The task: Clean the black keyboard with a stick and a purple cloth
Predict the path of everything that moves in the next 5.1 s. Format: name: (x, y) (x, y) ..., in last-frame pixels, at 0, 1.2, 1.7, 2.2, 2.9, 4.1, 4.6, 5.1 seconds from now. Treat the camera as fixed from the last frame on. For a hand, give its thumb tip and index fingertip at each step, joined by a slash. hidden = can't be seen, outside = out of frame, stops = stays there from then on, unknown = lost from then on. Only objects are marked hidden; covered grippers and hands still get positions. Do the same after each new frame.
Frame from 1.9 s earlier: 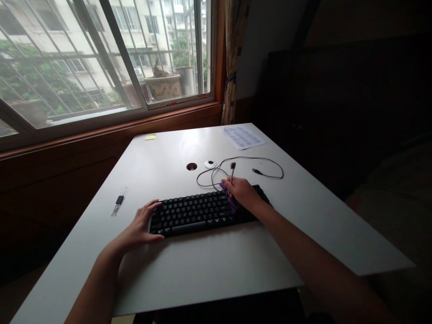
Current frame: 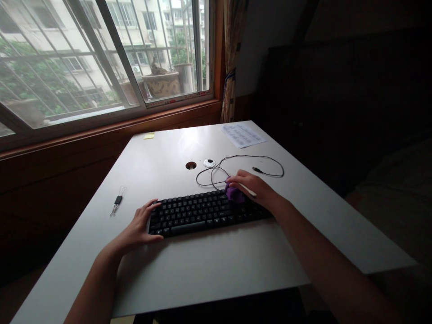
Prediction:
toothbrush-like cleaning stick: (244, 187) (262, 181) (254, 180) (230, 182) (210, 179) (198, 178) (208, 180) (203, 182)
purple cloth: (235, 193) (247, 184) (235, 181) (213, 190) (218, 188) (231, 183) stops
right hand: (232, 183)/(228, 183) (255, 176)/(253, 176) (242, 174)/(241, 175) (215, 181)/(213, 184) (202, 183)/(206, 188) (195, 183)/(199, 185) (199, 183)/(203, 187) (198, 185)/(202, 187)

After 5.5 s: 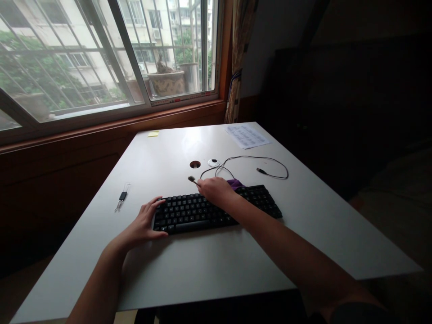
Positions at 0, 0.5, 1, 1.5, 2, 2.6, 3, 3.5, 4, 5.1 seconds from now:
toothbrush-like cleaning stick: (198, 184) (199, 186) (207, 178) (196, 185) (202, 180) (210, 177) (209, 179) (217, 175) (223, 186) (197, 180)
purple cloth: (233, 184) (233, 184) (235, 183) (233, 184) (235, 183) (223, 187) (222, 187) (213, 187) (210, 189) (189, 184)
right hand: (199, 187)/(201, 188) (199, 186)/(201, 188) (203, 182)/(206, 184) (198, 187)/(201, 188) (201, 182)/(204, 183) (204, 181)/(207, 184) (204, 182)/(207, 185) (208, 176)/(209, 180) (216, 184)/(212, 184) (189, 178)/(186, 178)

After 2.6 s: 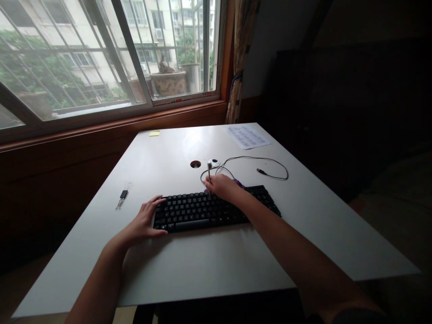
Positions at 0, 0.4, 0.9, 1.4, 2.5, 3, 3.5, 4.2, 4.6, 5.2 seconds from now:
toothbrush-like cleaning stick: (210, 177) (209, 179) (217, 175) (223, 186) (197, 180) (208, 180) (196, 184) (190, 180) (187, 180) (186, 181)
purple cloth: (223, 187) (221, 187) (212, 187) (210, 189) (189, 184) (187, 190) (185, 190) stops
right hand: (204, 181)/(206, 184) (204, 182)/(207, 184) (207, 176)/(209, 179) (215, 184)/(212, 184) (189, 178)/(186, 178) (191, 181)/(192, 188) (188, 185)/(191, 190) (182, 186)/(187, 190) stops

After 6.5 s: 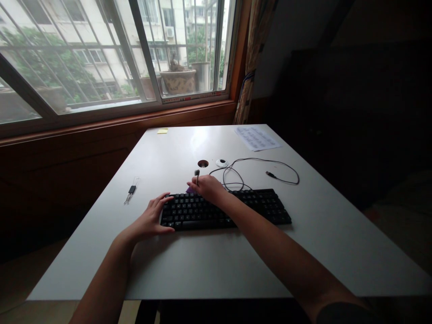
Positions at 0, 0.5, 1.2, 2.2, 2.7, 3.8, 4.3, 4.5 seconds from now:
black keyboard: (225, 210) (225, 210) (225, 210) (225, 210) (229, 217) (234, 219) stops
toothbrush-like cleaning stick: (197, 181) (193, 178) (198, 174) (240, 162) (283, 174) (292, 181) (288, 181) (281, 180)
purple cloth: (191, 191) (191, 192) (193, 190) (217, 178) (242, 182) (253, 186) (250, 186) (248, 187)
left hand: (173, 228)/(174, 198) (173, 228)/(175, 197) (174, 229)/(175, 197) (173, 229)/(174, 198) (176, 232)/(179, 200) (171, 213)/(173, 197) stops
right hand: (188, 184)/(193, 188) (187, 183)/(191, 186) (190, 180)/(195, 185) (226, 159)/(222, 169) (268, 166)/(260, 172) (278, 171)/(269, 176) (274, 171)/(267, 177) (266, 171)/(258, 177)

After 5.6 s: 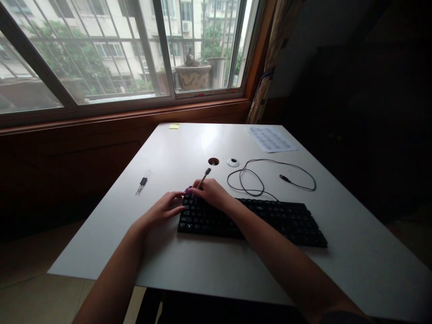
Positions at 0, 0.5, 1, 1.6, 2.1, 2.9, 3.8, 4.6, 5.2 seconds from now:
toothbrush-like cleaning stick: (201, 182) (198, 182) (188, 182) (192, 179) (194, 180) (200, 183) (208, 186) (222, 191) (226, 191)
purple cloth: (189, 191) (188, 191) hidden hidden (188, 193) (191, 192) (196, 194) (201, 194) (204, 193)
right hand: (191, 189)/(191, 192) (188, 190)/(191, 192) (185, 188)/(188, 190) (185, 189)/(188, 192) (187, 190)/(190, 194) (192, 196)/(195, 197) (200, 199)/(203, 199) (206, 200)/(206, 200) (214, 199)/(212, 201)

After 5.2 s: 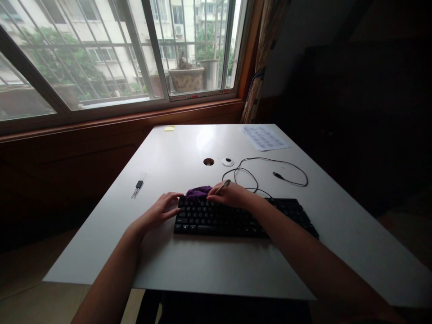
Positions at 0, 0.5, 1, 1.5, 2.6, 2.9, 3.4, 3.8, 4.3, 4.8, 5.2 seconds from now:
toothbrush-like cleaning stick: (220, 190) (239, 191) (246, 190) (231, 191) (284, 193) (292, 191) (297, 192) (288, 191) (290, 189) (291, 190) (296, 191)
purple cloth: (198, 193) (199, 194) (200, 194) (201, 193) (236, 199) (243, 198) stops
right hand: (208, 199)/(207, 200) (226, 200)/(224, 201) (228, 198)/(227, 199) (219, 200)/(218, 201) (265, 200)/(264, 204) (275, 200)/(276, 203) (276, 201)/(275, 204) (270, 201)/(270, 203) (274, 198)/(275, 203) (277, 200)/(277, 203) (276, 200)/(274, 202)

